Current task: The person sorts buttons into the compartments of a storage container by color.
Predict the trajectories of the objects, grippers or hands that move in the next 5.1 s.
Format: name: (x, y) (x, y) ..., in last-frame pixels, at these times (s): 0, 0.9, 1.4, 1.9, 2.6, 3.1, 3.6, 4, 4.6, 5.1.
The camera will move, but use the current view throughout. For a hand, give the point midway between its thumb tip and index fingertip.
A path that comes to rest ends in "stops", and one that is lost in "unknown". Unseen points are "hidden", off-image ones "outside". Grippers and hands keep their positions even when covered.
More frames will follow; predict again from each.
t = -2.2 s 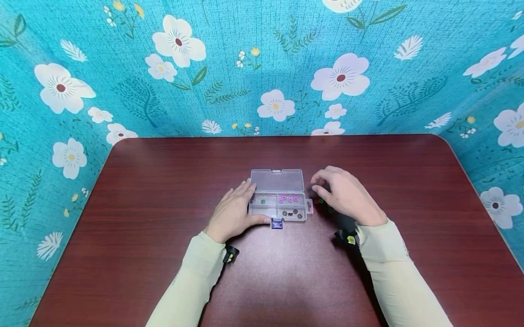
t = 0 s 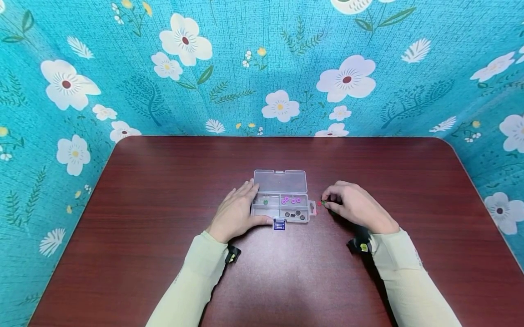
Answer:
small green button: (323, 202) (324, 202) (324, 201) (321, 199) (316, 196) (310, 196) (298, 196) (290, 197) (278, 200) (271, 200)
right hand: (330, 203) (333, 204) (332, 203) (330, 200) (325, 197) (319, 196) (306, 198) (297, 198) (285, 200) (279, 200)

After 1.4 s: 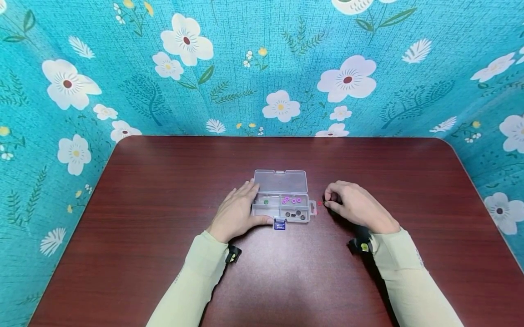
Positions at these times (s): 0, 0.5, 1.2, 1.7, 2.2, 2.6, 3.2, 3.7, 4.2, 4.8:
small green button: (324, 201) (322, 199) (317, 196) (311, 196) (299, 196) (290, 197) (279, 199) (272, 200) stops
right hand: (333, 203) (331, 200) (326, 197) (319, 196) (306, 198) (297, 198) (286, 200) (280, 200) stops

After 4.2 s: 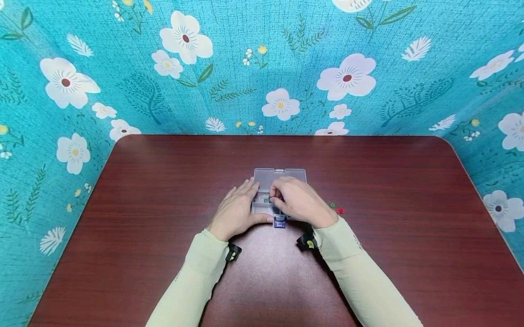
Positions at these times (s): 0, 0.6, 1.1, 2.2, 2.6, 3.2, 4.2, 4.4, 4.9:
right hand: (277, 198) (276, 199) (279, 198) (315, 194) (326, 194) (337, 197) stops

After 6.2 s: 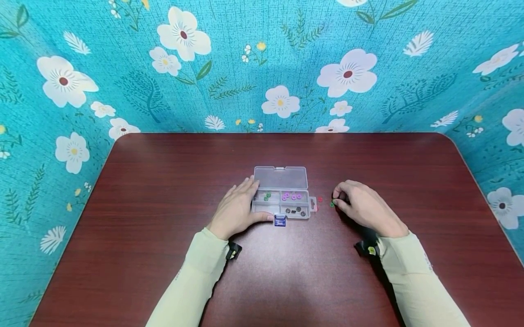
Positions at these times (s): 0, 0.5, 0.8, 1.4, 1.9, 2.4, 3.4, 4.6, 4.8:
small green button: (333, 199) (333, 198) (331, 197) (322, 192) (309, 191) (298, 193) (280, 194) (271, 197) (271, 198)
right hand: (340, 200) (341, 200) (339, 198) (331, 194) (318, 192) (306, 195) (287, 195) (278, 196) (277, 196)

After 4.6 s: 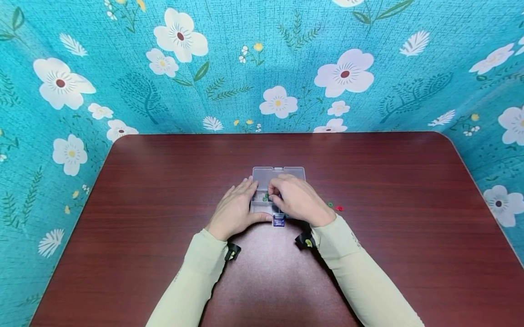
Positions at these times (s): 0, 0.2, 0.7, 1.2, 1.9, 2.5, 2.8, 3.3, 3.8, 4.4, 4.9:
right hand: (276, 196) (276, 196) (278, 196) (286, 194) (306, 189) (322, 190) (329, 192) (335, 197) (336, 204) stops

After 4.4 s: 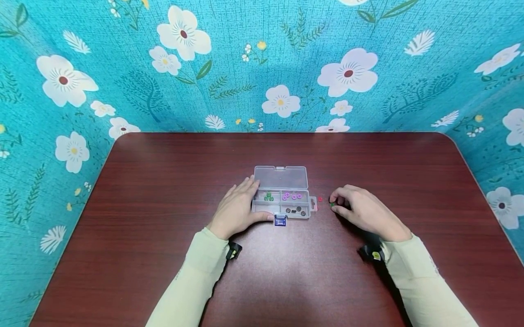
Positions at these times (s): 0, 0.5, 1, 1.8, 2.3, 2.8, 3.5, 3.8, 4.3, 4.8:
small green button: (332, 203) (333, 204) (333, 204) (334, 205) (334, 205) (333, 203) (324, 199) (316, 196) (307, 192) (296, 192)
right hand: (337, 206) (338, 206) (338, 206) (341, 206) (341, 206) (340, 204) (332, 199) (325, 197) (314, 193) (302, 194)

